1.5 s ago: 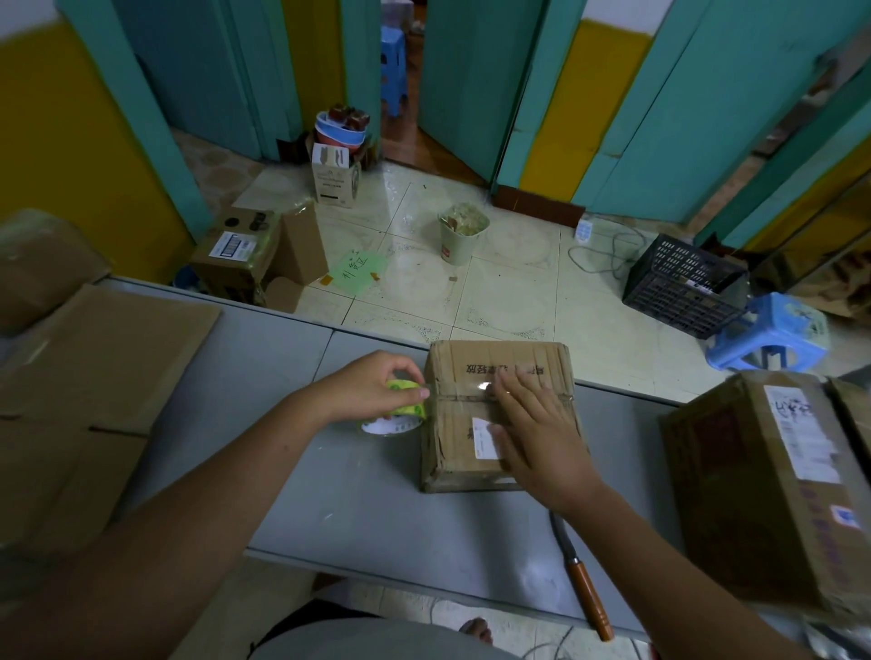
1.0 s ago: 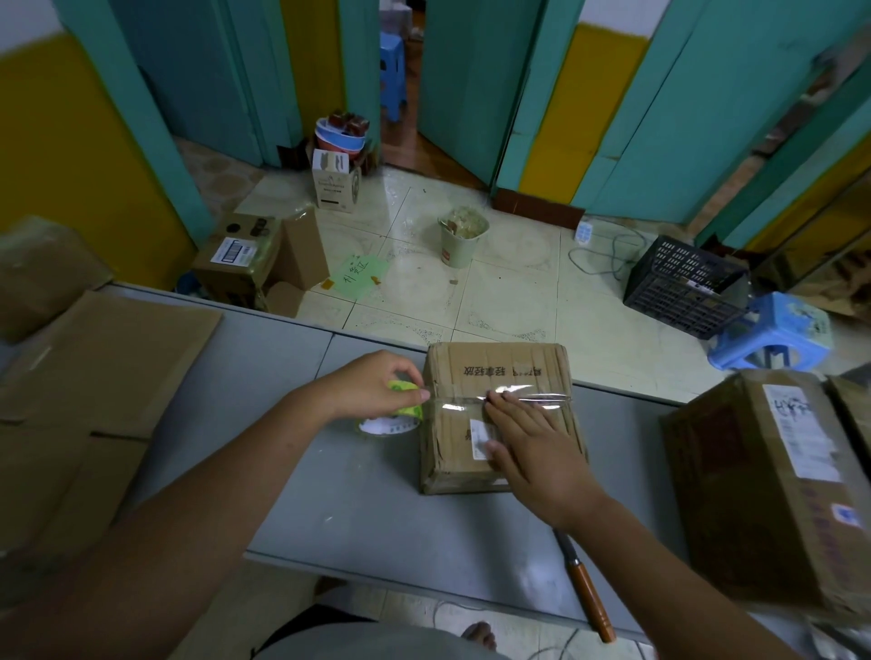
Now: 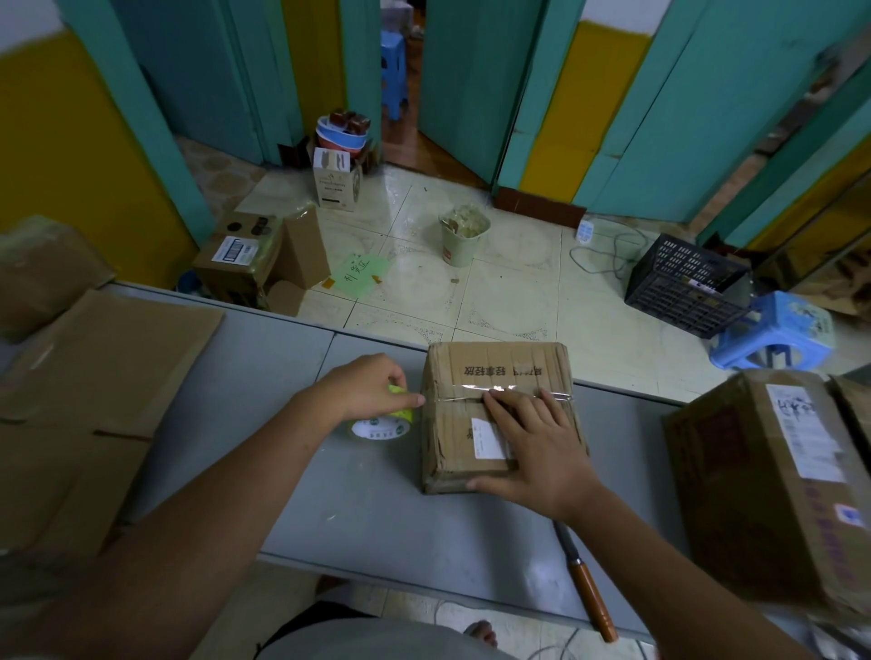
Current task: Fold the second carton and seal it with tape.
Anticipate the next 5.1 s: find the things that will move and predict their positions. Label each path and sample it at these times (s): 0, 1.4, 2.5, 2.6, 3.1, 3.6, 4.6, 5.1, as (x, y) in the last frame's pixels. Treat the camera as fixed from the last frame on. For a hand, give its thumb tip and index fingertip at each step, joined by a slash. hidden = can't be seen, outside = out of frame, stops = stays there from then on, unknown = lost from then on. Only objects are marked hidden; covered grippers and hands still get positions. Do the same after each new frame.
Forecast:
small cardboard carton with white label: (498, 414) (524, 390) (524, 388) (524, 389) (530, 392) (527, 393) (526, 392) (538, 393)
roll of clear tape with yellow-green core: (382, 416) (437, 445) (420, 447) (420, 447) (422, 445) (416, 441) (407, 436) (404, 457)
curved knife with orange wooden handle: (578, 572) (582, 571) (490, 434) (484, 428) (483, 427) (528, 542) (560, 568) (560, 568)
left hand: (425, 400)/(397, 404) (468, 418)/(438, 356) (460, 424)/(444, 353) (458, 424)/(446, 353) (465, 429)/(461, 351) (461, 423)/(449, 346) (442, 414)/(425, 343) (452, 444)/(469, 375)
right hand: (470, 477)/(492, 395) (556, 587)/(587, 571) (489, 444)/(498, 463) (484, 435)/(497, 461) (488, 427)/(506, 457) (534, 559)/(536, 554) (465, 395)/(475, 381) (496, 426)/(492, 400)

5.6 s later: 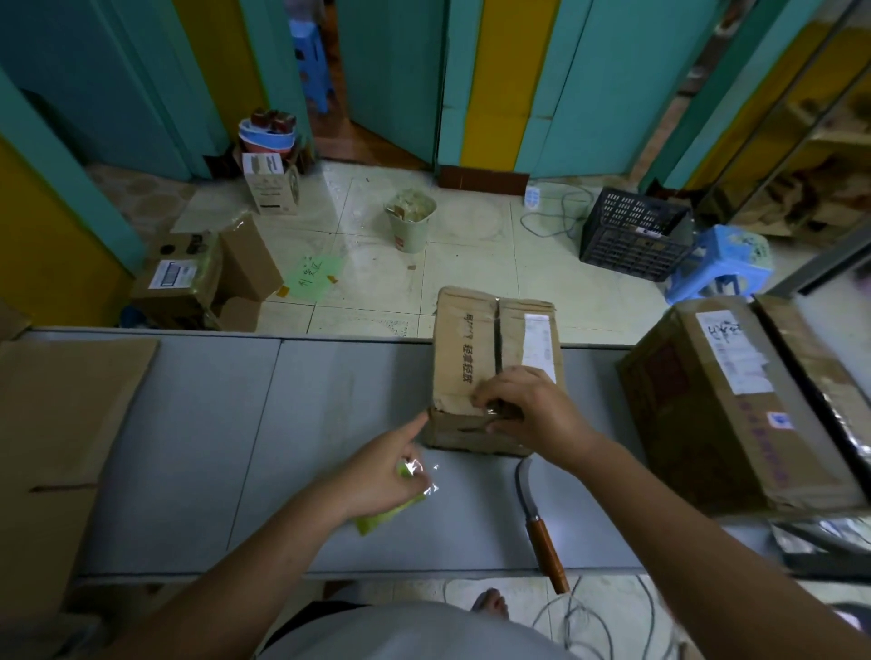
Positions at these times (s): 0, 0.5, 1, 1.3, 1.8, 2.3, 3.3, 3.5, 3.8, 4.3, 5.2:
roll of clear tape with yellow-green core: (389, 499) (394, 448) (451, 433) (484, 398) (481, 416) (469, 424) (405, 426) (363, 439) (371, 416) (372, 414) (387, 419)
left hand: (434, 481)/(440, 401) (438, 435)/(428, 344) (490, 418)/(463, 318) (477, 431)/(456, 334) (498, 450)/(483, 441) (481, 425)/(477, 437) (423, 399)/(404, 427) (417, 412)/(366, 432) (431, 396)/(421, 393) (431, 395)/(427, 398) (430, 404)/(425, 407)
right hand: (493, 430)/(479, 405) (470, 410)/(467, 394) (475, 400)/(467, 396) (509, 390)/(504, 382) (518, 372)/(512, 378) (532, 368)/(528, 365) (574, 380)/(566, 378) (586, 389)/(579, 387) (586, 404)/(581, 407) (580, 410)/(575, 416) (566, 416)/(551, 422)

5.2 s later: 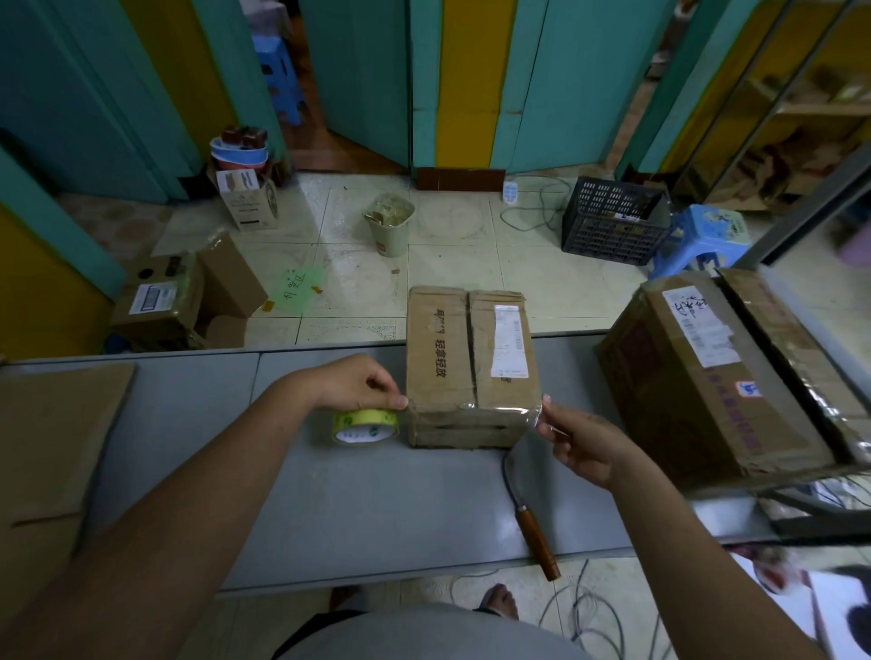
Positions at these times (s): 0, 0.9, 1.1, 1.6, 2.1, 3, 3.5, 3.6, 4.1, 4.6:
small cardboard carton with white label: (471, 366) (439, 356) (437, 353) (432, 356) (433, 358) (432, 362) stops
roll of clear tape with yellow-green core: (365, 422) (418, 470) (426, 467) (419, 479) (420, 477) (411, 479) (403, 476) stops
curved knife with orange wooden handle: (525, 516) (525, 516) (525, 516) (525, 516) (525, 516) (537, 513) (513, 484) (489, 475) (447, 443) (478, 470)
left hand: (406, 404)/(402, 406) (444, 421)/(438, 439) (445, 416)/(444, 434) (442, 432)/(442, 448) (436, 435)/(419, 383) (432, 444)/(437, 383) stops
right hand: (541, 403)/(529, 410) (529, 349)/(516, 358) (556, 354)/(551, 353) (444, 400)/(453, 359) (446, 396)/(455, 357) (538, 522)/(550, 543) (540, 503)/(528, 494) (510, 488)/(502, 480) (460, 439)/(469, 452) (505, 480)/(497, 478)

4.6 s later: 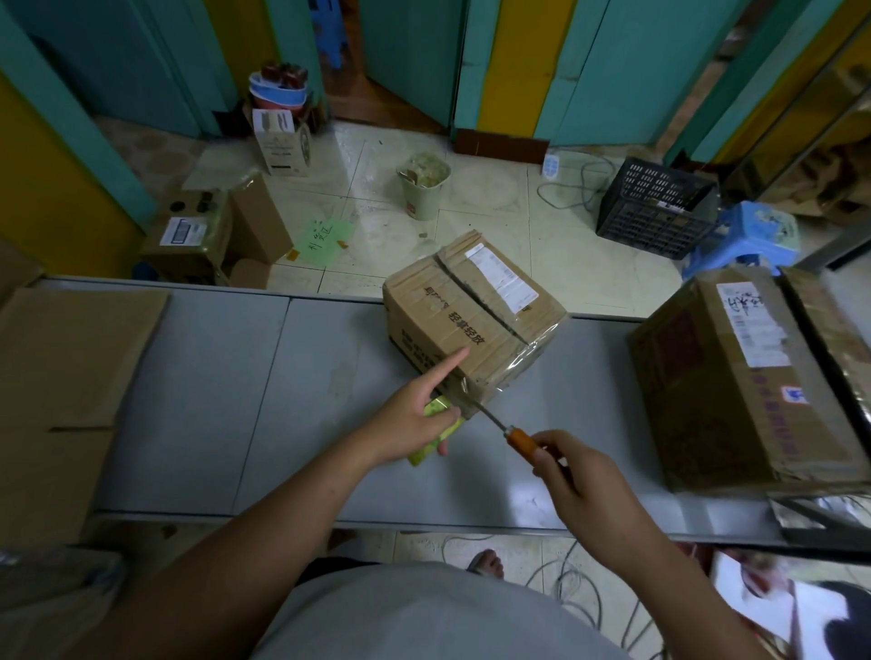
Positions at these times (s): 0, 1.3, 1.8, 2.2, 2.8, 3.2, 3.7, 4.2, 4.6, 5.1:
roll of clear tape with yellow-green core: (433, 429) (432, 426) (431, 425) (428, 425) (370, 436) stops
curved knife with orange wooden handle: (514, 437) (518, 453) (526, 474) stops
left hand: (461, 411)/(470, 345) (454, 411)/(472, 347) (456, 409)/(470, 346) (456, 410)/(471, 346) (401, 452)/(395, 367) (419, 380)/(414, 360) (426, 349)/(429, 322) (451, 368)/(454, 344) (433, 371)/(448, 342) (424, 365)/(451, 340)
right hand: (535, 451)/(525, 448) (535, 467)/(527, 459) (537, 477)/(539, 463) (467, 383)/(472, 365) (459, 386)/(472, 366) (534, 323)/(530, 308) (512, 365)/(512, 349) (491, 371)/(495, 357) (508, 377)/(499, 354) (521, 383)/(502, 355)

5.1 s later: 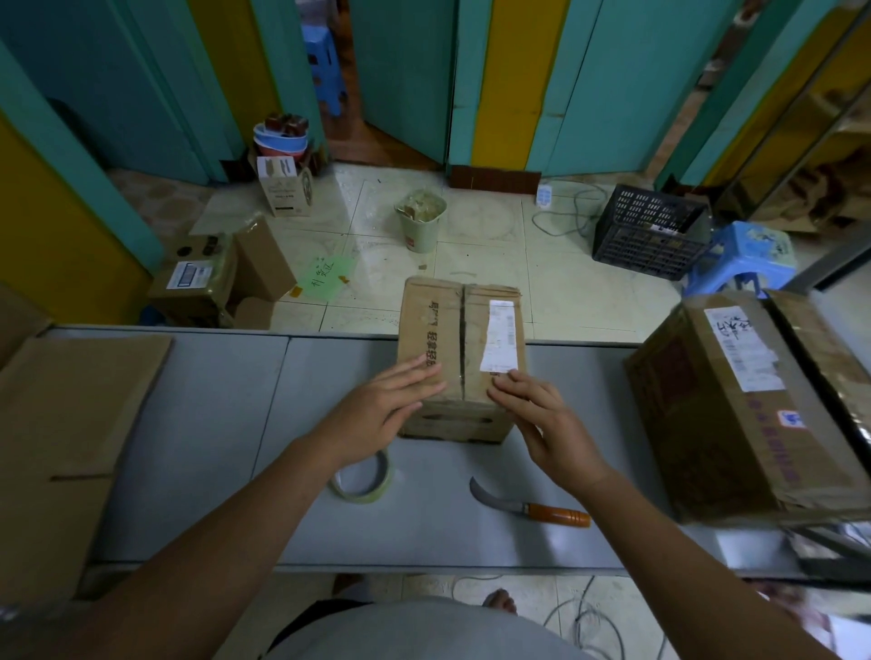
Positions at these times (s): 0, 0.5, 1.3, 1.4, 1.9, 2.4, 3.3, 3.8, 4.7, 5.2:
small cardboard carton with white label: (461, 358) (458, 355) (461, 364) (461, 364) (461, 366) (458, 366) (456, 366) (468, 388) (450, 376) (456, 370)
left hand: (418, 401)/(444, 375) (396, 409)/(389, 385) (401, 428)/(396, 407) (400, 428)/(395, 405) (395, 425)/(404, 392) (402, 421)/(402, 393) (413, 387)/(387, 358) (396, 356)/(408, 333) (404, 369)/(391, 342) (405, 343)/(405, 309)
right hand: (516, 415)/(495, 388) (514, 420)/(524, 405) (525, 433)/(528, 422) (524, 435)/(526, 424) (529, 428)/(519, 398) (522, 427)/(520, 400) (514, 422)/(516, 401) (557, 376)/(570, 359) (535, 384)/(542, 390) (515, 412)/(516, 410)

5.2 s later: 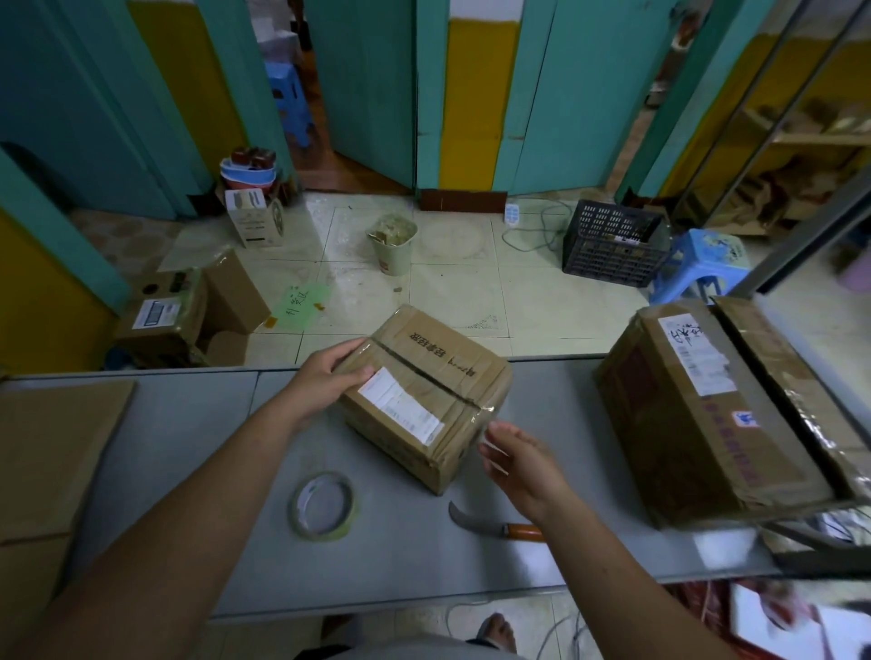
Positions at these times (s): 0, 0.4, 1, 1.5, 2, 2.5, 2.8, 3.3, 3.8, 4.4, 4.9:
roll of clear tape with yellow-green core: (324, 506) (324, 506) (324, 506) (324, 506) (324, 506) (315, 511) (301, 499) (327, 448) (339, 457) (328, 487) (323, 493)
left hand: (373, 371)/(371, 337) (377, 367)/(354, 333) (395, 405)/(363, 375) (432, 454)/(413, 397) (409, 452)/(375, 381) (363, 539)/(344, 516) (332, 508)/(320, 532) (367, 475)/(355, 477) (383, 478)/(371, 480) (395, 465)/(365, 482) (373, 459)/(366, 486)
right hand: (486, 432)/(487, 431) (477, 424)/(487, 428) (460, 439)/(484, 385) (438, 445)/(460, 402) (441, 450)/(454, 405) (452, 453)/(460, 404) (462, 446)/(463, 410) (382, 462)/(386, 405) (410, 443)/(403, 430) (441, 440)/(434, 449) (459, 419)/(466, 423)

